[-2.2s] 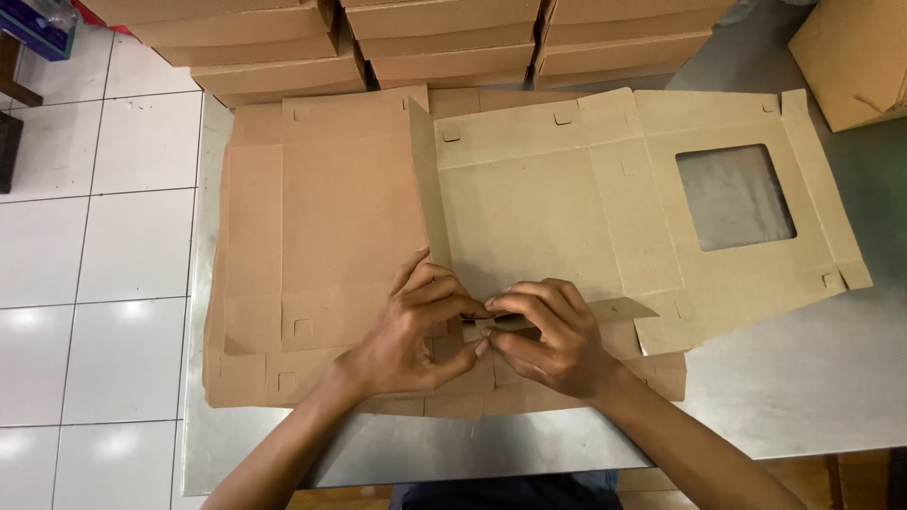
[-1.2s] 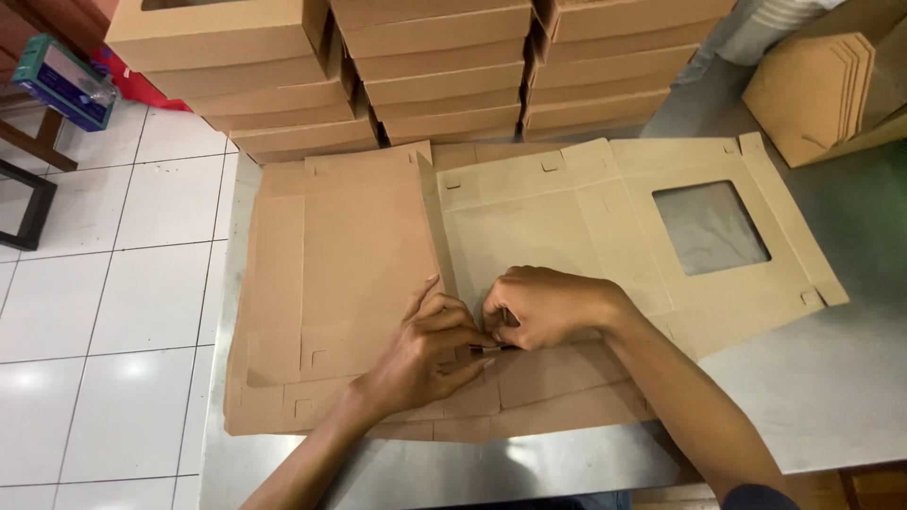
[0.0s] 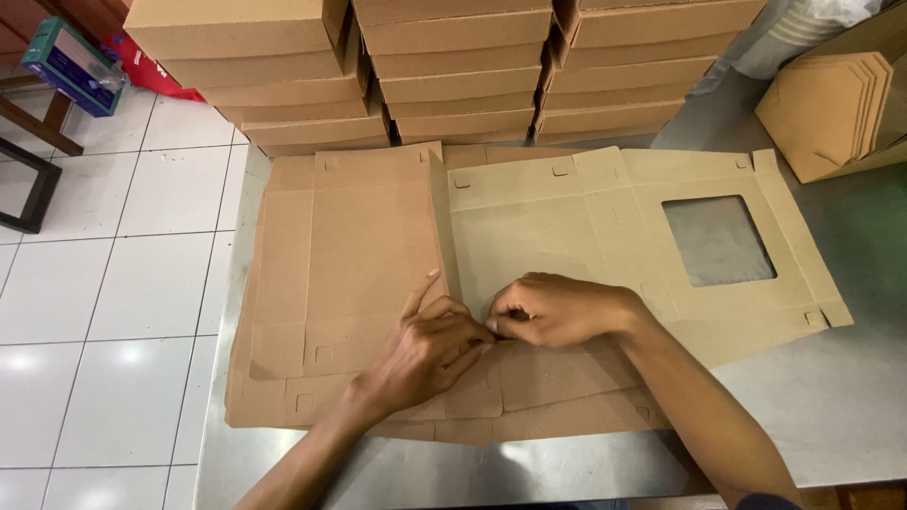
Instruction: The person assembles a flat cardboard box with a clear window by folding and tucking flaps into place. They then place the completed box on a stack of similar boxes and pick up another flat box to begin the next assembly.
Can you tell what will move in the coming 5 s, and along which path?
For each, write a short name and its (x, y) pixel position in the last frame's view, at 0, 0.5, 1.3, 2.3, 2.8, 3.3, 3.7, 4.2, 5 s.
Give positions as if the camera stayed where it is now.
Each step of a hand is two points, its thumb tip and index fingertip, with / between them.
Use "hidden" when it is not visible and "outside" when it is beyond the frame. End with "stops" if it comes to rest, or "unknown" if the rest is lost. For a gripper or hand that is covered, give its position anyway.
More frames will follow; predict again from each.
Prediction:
brown cardboard box with clear window: (626, 258) (584, 272) (564, 269) (548, 255) (552, 259) (548, 258) (545, 260) (546, 258) (549, 268)
left hand: (488, 344)/(489, 341) (411, 299)/(409, 289) (491, 337)/(499, 337) (486, 333)/(483, 349) (489, 333)/(484, 348) (493, 334)/(488, 347) (489, 336)/(488, 350) (489, 339)/(492, 348) (489, 348)/(488, 355)
right hand: (495, 326)/(512, 348) (563, 296)/(548, 301) (558, 397)/(553, 374) (484, 308)/(474, 299) (505, 305)/(497, 304) (491, 311)/(480, 311) (495, 307)/(487, 305) (489, 310)/(479, 309) (495, 312)/(487, 312)

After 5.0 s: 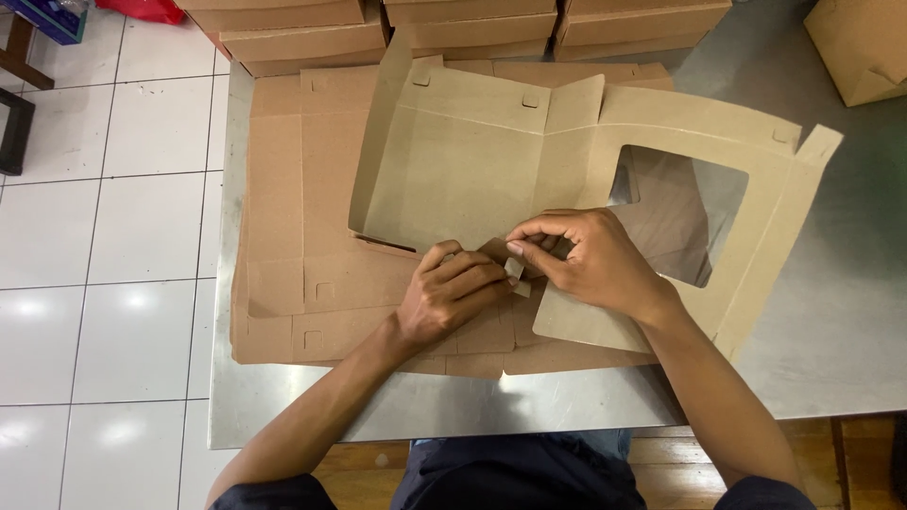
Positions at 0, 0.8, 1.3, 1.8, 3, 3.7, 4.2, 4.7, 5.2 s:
brown cardboard box with clear window: (574, 195) (576, 195) (585, 199) (583, 196) (571, 177) (551, 175) (571, 189) (588, 280) (576, 282)
left hand: (507, 282)/(504, 291) (512, 285)/(507, 292) (517, 292)/(512, 295) (509, 283)/(507, 289) (513, 308)/(521, 261) (494, 277)/(508, 272) (496, 279)/(499, 278) (471, 290)/(485, 284) (467, 269)/(468, 264)
right hand: (513, 244)/(504, 245) (511, 250)/(501, 249) (532, 271)/(508, 259) (522, 265)/(506, 262) (526, 255)/(528, 271) (508, 251)/(525, 265) (519, 252)/(526, 253) (540, 365)/(524, 285) (649, 284)/(626, 229)

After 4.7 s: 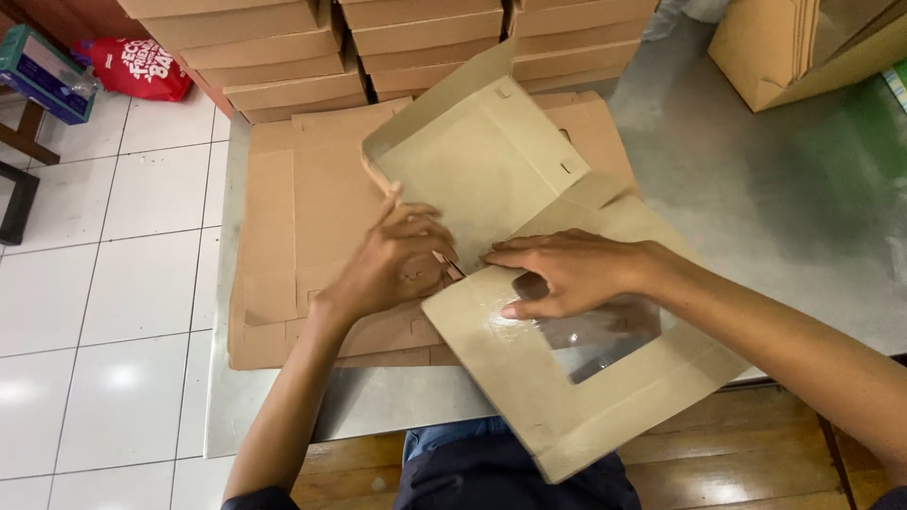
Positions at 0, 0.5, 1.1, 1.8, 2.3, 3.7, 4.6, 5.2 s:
brown cardboard box with clear window: (539, 248) (530, 251) (534, 237) (472, 174) (442, 178) (418, 183) (423, 164) (439, 154)
left hand: (443, 272)/(453, 263) (438, 254)/(438, 248) (474, 265)/(468, 229) (406, 192)/(388, 187) (413, 212)/(381, 181) (402, 287)/(421, 242) (423, 204)/(425, 198) (458, 206)/(463, 201)
right hand: (501, 316)/(487, 261) (583, 238)/(565, 203) (625, 221)/(628, 168) (567, 280)/(576, 280) (454, 278)/(444, 232) (439, 263)/(441, 261) (490, 244)/(480, 236) (493, 230)/(492, 236)

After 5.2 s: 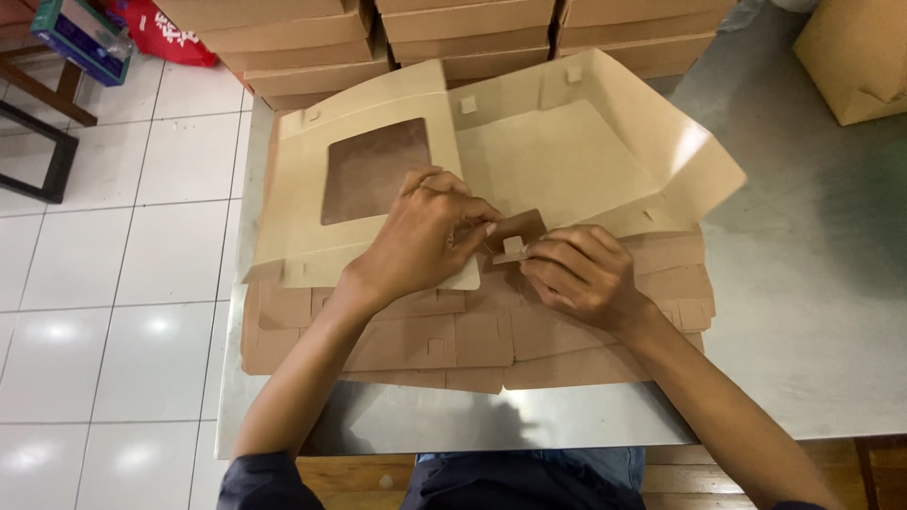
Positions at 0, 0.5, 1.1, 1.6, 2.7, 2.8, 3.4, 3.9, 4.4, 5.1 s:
brown cardboard box with clear window: (471, 170) (487, 169) (487, 174) (492, 177) (491, 194) (493, 195) (472, 187) (436, 164) stops
left hand: (488, 229)/(494, 224) (501, 243)/(503, 239) (508, 249)/(512, 245) (511, 252)/(514, 248) (517, 274)/(522, 273) (518, 278)/(522, 275) (473, 265)/(475, 257) (542, 281)/(535, 253) (546, 265)/(540, 275) (550, 257)/(557, 264)
right hand: (525, 259)/(523, 266) (519, 259)/(523, 275) (530, 263)/(530, 283) (527, 259)/(529, 281) (530, 267)/(533, 283) (533, 264)/(535, 282) (569, 210)/(554, 223) (568, 268)/(566, 265) (571, 257)/(578, 262) (592, 241)/(579, 233)

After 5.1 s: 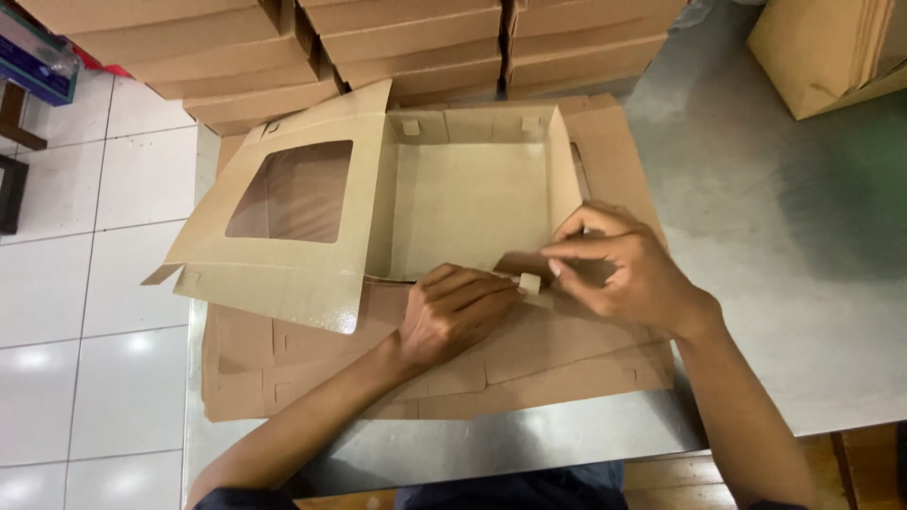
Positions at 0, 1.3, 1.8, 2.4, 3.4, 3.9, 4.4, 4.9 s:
brown cardboard box with clear window: (383, 203) (382, 201) (384, 200) (378, 197) (391, 206) (368, 212) (372, 220) (371, 234)
left hand: (510, 289)/(517, 296) (509, 291)/(518, 297) (509, 287)/(516, 295) (508, 283)/(516, 293) (520, 306)/(517, 318) (518, 299)/(513, 306) (510, 295)/(509, 311) (511, 307)/(507, 302)
right hand: (553, 267)/(539, 260) (545, 269)/(536, 266) (548, 268)/(538, 267) (540, 275)/(531, 274) (553, 300)/(559, 301) (569, 271)/(565, 285) (570, 268)/(555, 293) (537, 301)/(534, 292)

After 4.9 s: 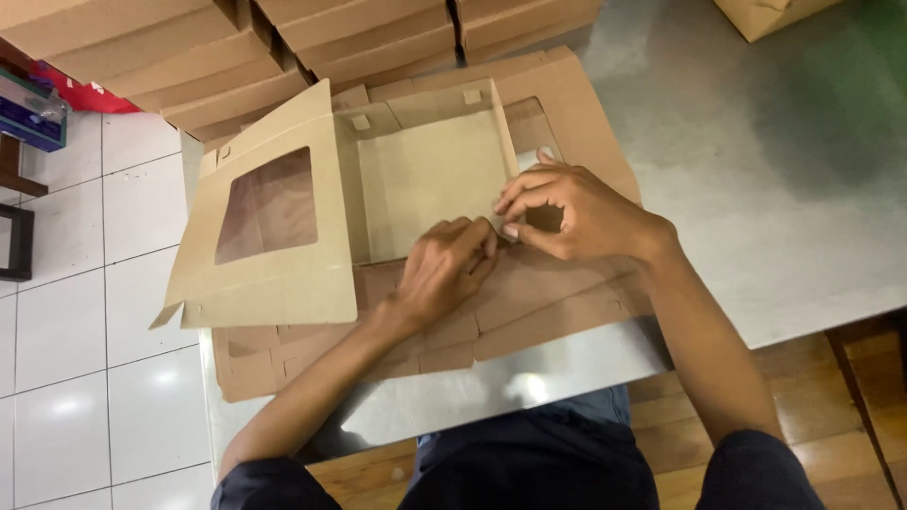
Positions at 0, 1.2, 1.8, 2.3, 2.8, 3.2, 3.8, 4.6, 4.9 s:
brown cardboard box with clear window: (347, 198) (411, 218) (404, 224) (419, 205) (461, 117) (454, 140) (463, 149) (454, 145) (438, 137)
left hand: (491, 255)/(486, 248) (446, 377)/(481, 368) (298, 252)/(247, 238) (325, 230)/(272, 186) (369, 92)/(329, 41) (327, 68)/(228, 8) outside outside (501, 56)/(474, 36)
right hand: (507, 236)/(504, 229) (517, 438)/(487, 384) (425, 106)/(430, 89) (505, 125)/(510, 96) outside (572, 3)/(582, 41) outside/(607, 56) outside/(572, 42) (552, 20)/(545, 13)

